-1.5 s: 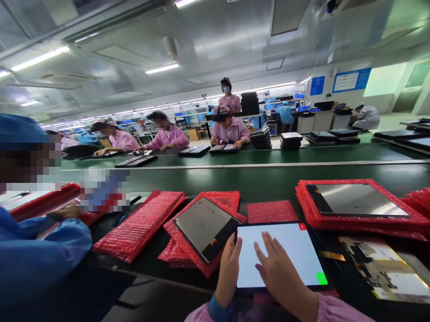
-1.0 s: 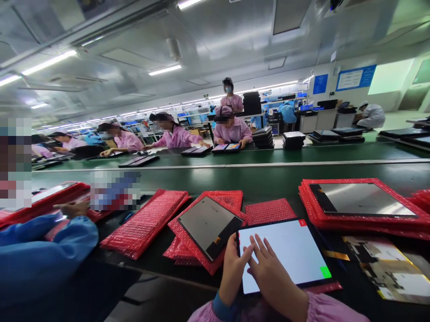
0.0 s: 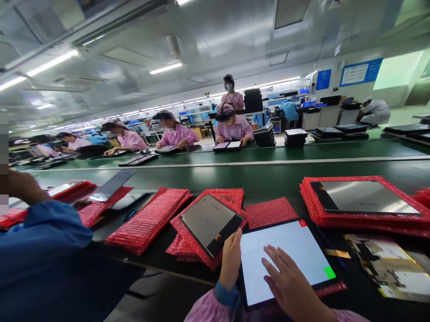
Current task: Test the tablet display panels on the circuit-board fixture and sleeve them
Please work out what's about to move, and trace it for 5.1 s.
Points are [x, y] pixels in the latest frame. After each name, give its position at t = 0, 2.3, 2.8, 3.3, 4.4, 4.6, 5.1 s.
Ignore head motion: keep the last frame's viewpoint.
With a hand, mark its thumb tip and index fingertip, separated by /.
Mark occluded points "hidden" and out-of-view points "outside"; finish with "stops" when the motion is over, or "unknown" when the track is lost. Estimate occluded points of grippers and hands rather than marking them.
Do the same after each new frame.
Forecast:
tablet display panel: [286, 262] [306, 272] [305, 273] [299, 272] [292, 237] [293, 241] [290, 242]
orange flex ribbon cable: [337, 253] [337, 253] [337, 253] [337, 253] [337, 253] [337, 253] [303, 237]
left hand: [244, 230]/[244, 240] [262, 240]/[248, 239] [239, 226]/[246, 236] [255, 236]/[259, 239] [275, 280]/[268, 244] [267, 281]/[268, 246] [284, 250]/[284, 249]

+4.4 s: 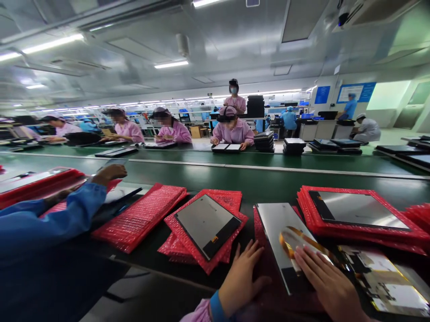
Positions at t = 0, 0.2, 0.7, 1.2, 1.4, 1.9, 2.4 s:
orange flex ribbon cable: [302, 236] [302, 236] [299, 244] [299, 226] [303, 230] [300, 231] [305, 236]
blue pen: hidden hidden hidden hidden [319, 242] [321, 262] [311, 274]
left hand: [271, 286]/[265, 249] [263, 287]/[264, 251] [281, 255]/[280, 255] [285, 234]/[281, 236] [285, 229]/[282, 231] [281, 223]/[280, 225] [282, 225]/[281, 228]
right hand: [317, 272]/[295, 256] [309, 279]/[291, 262] [290, 284]/[278, 271] [304, 251]/[298, 246] [322, 242]/[316, 236] [306, 263]/[298, 265] [291, 256]/[299, 281]

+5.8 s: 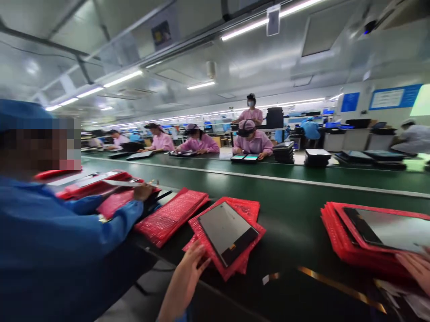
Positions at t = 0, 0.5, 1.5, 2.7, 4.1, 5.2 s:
tablet display panel: [417, 198] [393, 228] stops
tablet display panel: [227, 232] [226, 230] [223, 235] [302, 266] stops
red bubble-wrap sleeve: [408, 204] [390, 231] stops
red bubble-wrap sleeve: [226, 236] [226, 235] [223, 240] [303, 273] stops
orange flex ribbon cable: [322, 279] [322, 279] [340, 242] [331, 258] [320, 266] [322, 269]
left hand: [201, 247]/[202, 241] [208, 240]/[208, 241] [201, 245]/[205, 251] [310, 297]/[314, 308] outside outside/[288, 288]

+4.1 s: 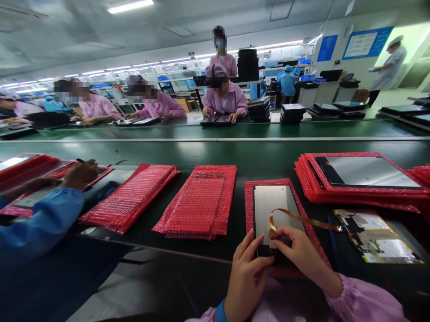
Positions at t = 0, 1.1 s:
left hand: [262, 267]/[275, 263] [261, 266]/[266, 237]

